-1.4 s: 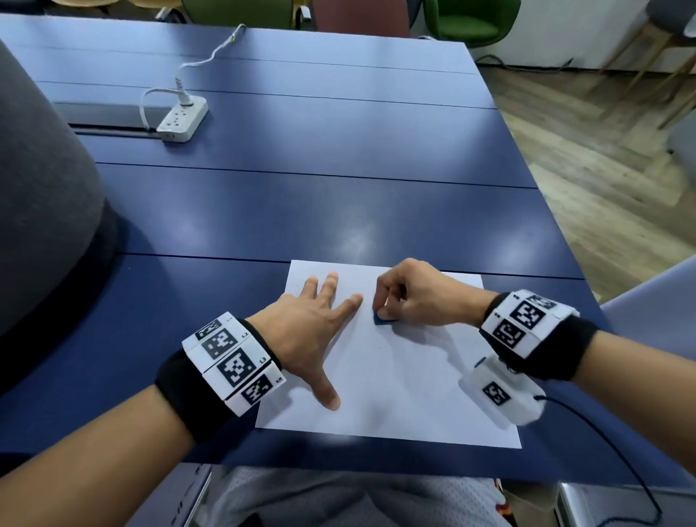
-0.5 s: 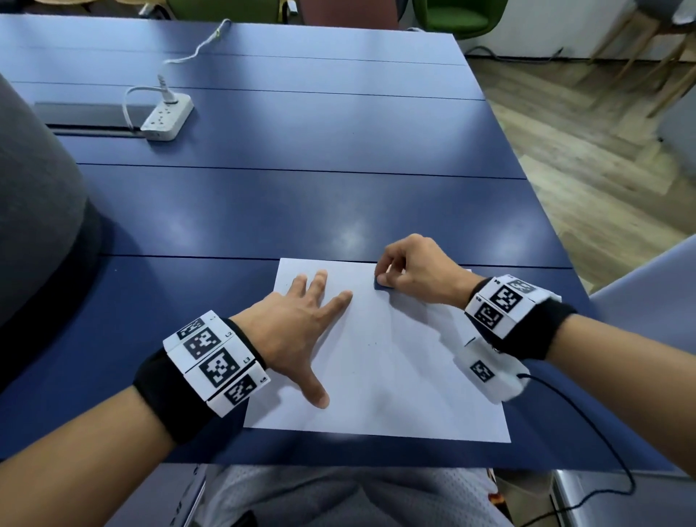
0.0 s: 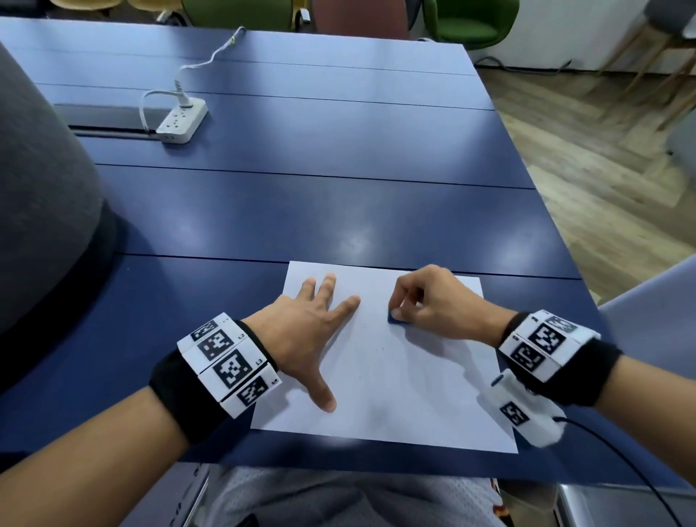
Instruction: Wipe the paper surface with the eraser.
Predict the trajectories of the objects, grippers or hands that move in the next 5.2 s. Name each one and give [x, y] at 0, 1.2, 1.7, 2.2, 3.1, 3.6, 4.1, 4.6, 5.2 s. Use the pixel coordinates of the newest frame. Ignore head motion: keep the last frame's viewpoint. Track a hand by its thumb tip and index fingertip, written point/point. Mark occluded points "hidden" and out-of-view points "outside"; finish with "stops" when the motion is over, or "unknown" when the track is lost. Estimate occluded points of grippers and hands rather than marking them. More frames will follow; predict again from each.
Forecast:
small blue eraser: [395, 318] [397, 319] [402, 359] [395, 332] [389, 287] [402, 344] [386, 291] [405, 349] [417, 324]
left hand: [329, 408]/[357, 293] [328, 409]/[364, 296] [327, 408]/[365, 295] [328, 407]/[365, 294] [328, 406]/[364, 293] [327, 406]/[363, 293] [328, 405]/[364, 293] [329, 408]/[371, 297] [352, 409]/[380, 300]
right hand: [398, 313]/[396, 316] [401, 314]/[397, 317] [403, 353]/[402, 356] [399, 326]/[394, 329] [395, 283]/[390, 286] [403, 339]/[400, 340] [390, 287]/[383, 289] [408, 344]/[405, 348] [417, 319]/[418, 320]

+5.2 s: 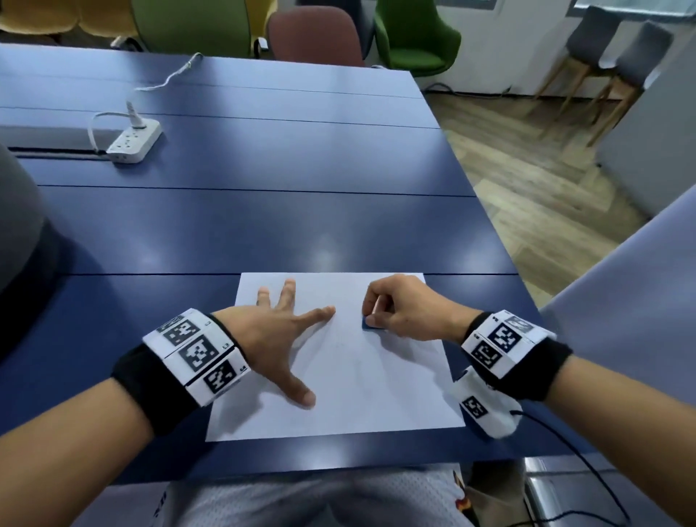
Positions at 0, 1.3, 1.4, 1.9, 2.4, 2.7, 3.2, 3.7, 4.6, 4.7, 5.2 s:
small blue eraser: [370, 324] [365, 371] [356, 329] [351, 319] [352, 290] [350, 295] [342, 296] [330, 300] [387, 345] [405, 368] [411, 372]
left hand: [308, 411]/[334, 304] [305, 413]/[325, 297] [305, 414]/[326, 298] [304, 413]/[326, 296] [302, 411]/[325, 295] [302, 411]/[324, 295] [301, 411]/[324, 296] [303, 412]/[306, 293] [303, 410]/[306, 289] [303, 409]/[306, 289] [337, 401]/[299, 316]
right hand: [369, 319]/[370, 320] [368, 367]/[363, 368] [359, 325]/[355, 325] [355, 316]/[351, 319] [356, 286]/[353, 288] [352, 292]/[350, 294] [342, 293]/[342, 294] [331, 294]/[333, 293] [378, 348]/[376, 347] [398, 374]/[393, 372] [405, 382]/[400, 383]

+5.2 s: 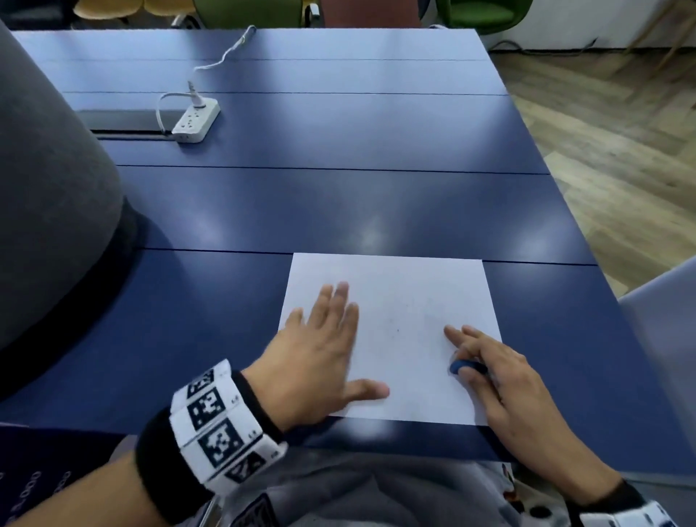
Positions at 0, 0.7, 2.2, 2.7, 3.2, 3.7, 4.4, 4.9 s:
small blue eraser: [467, 366] [467, 367] [466, 368] [465, 367] [464, 366] [463, 363] [423, 278] [413, 300]
left hand: [390, 390]/[351, 300] [373, 400]/[335, 336] [402, 326]/[372, 270] [366, 318]/[330, 267] [341, 335]/[314, 280] [391, 332]/[391, 263] [392, 355]/[390, 260] [393, 354]/[390, 260]
right hand: [459, 375]/[454, 377] [460, 374]/[459, 379] [460, 377]/[461, 377] [459, 376]/[459, 375] [459, 377]/[458, 376] [453, 373]/[455, 373] [420, 277]/[422, 276] [412, 297]/[409, 298]

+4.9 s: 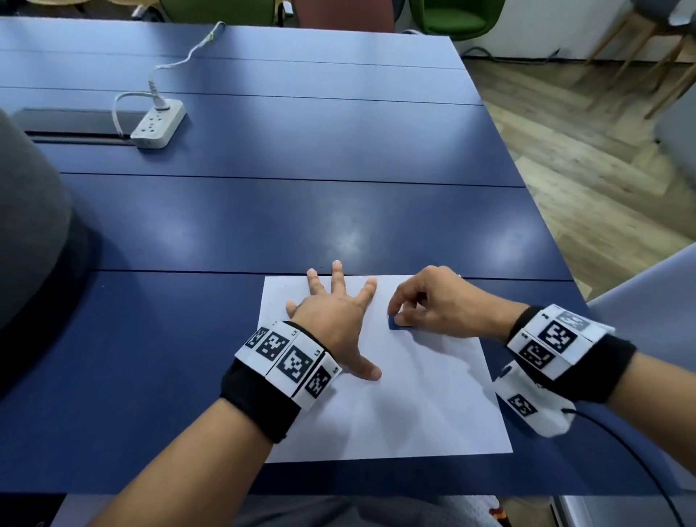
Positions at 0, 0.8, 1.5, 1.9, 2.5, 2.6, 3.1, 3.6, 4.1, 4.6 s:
small blue eraser: [396, 323] [395, 304] [405, 296] [408, 301] [412, 307] [412, 308] [413, 353] [419, 312] [422, 334] [418, 312]
right hand: [395, 319]/[392, 320] [395, 301]/[390, 302] [404, 295]/[400, 297] [406, 298]/[404, 300] [411, 306]/[410, 307] [412, 306]/[412, 307] [413, 349]/[410, 349] [418, 309]/[416, 311] [423, 329]/[417, 330] [415, 311]/[415, 306]

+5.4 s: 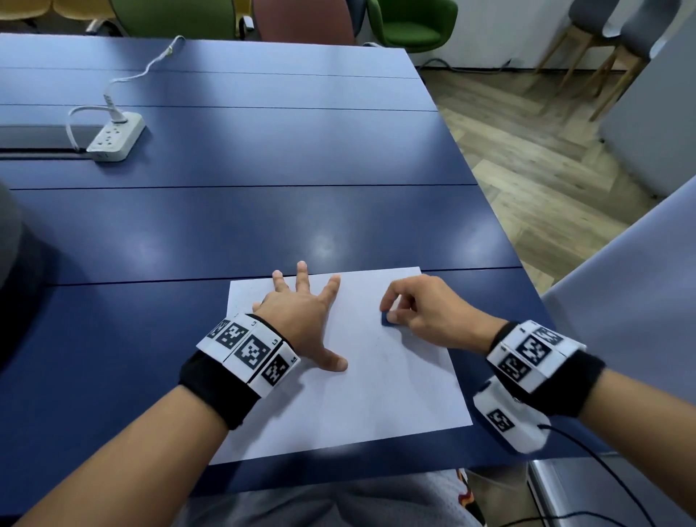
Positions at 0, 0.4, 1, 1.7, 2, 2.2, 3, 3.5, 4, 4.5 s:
small blue eraser: [388, 319] [382, 342] [380, 353] [375, 379] [372, 384] [391, 360] [390, 398] [392, 335] [394, 348] [372, 360]
right hand: [390, 317]/[385, 317] [386, 335]/[379, 338] [386, 349]/[378, 352] [383, 373]/[369, 377] [376, 377]/[366, 381] [392, 355]/[387, 359] [387, 394]/[383, 393] [395, 333]/[389, 335] [398, 343]/[393, 346] [375, 355]/[364, 358]

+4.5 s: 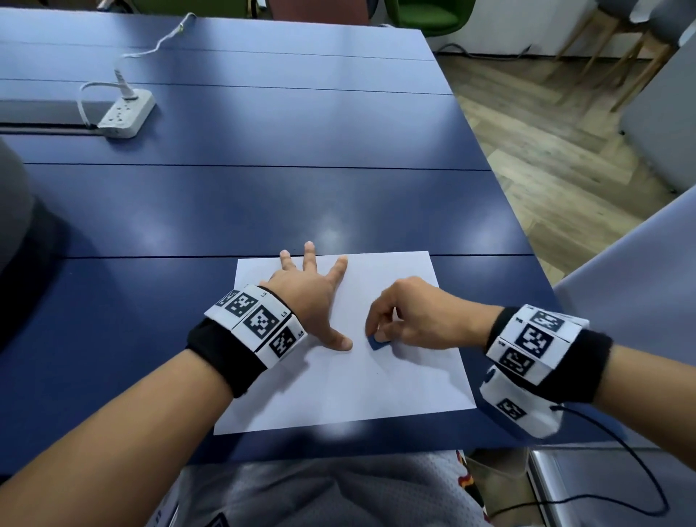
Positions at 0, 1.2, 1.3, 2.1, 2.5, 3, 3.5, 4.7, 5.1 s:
small blue eraser: [377, 341] [384, 314] [389, 285] [391, 289] [400, 324] [405, 302] [409, 337] [407, 364] [417, 379]
right hand: [380, 336]/[369, 339] [385, 307]/[381, 309] [391, 281]/[387, 283] [392, 285]/[390, 288] [402, 320]/[397, 322] [408, 300]/[403, 303] [409, 333]/[405, 336] [412, 357]/[402, 359] [416, 370]/[407, 374]

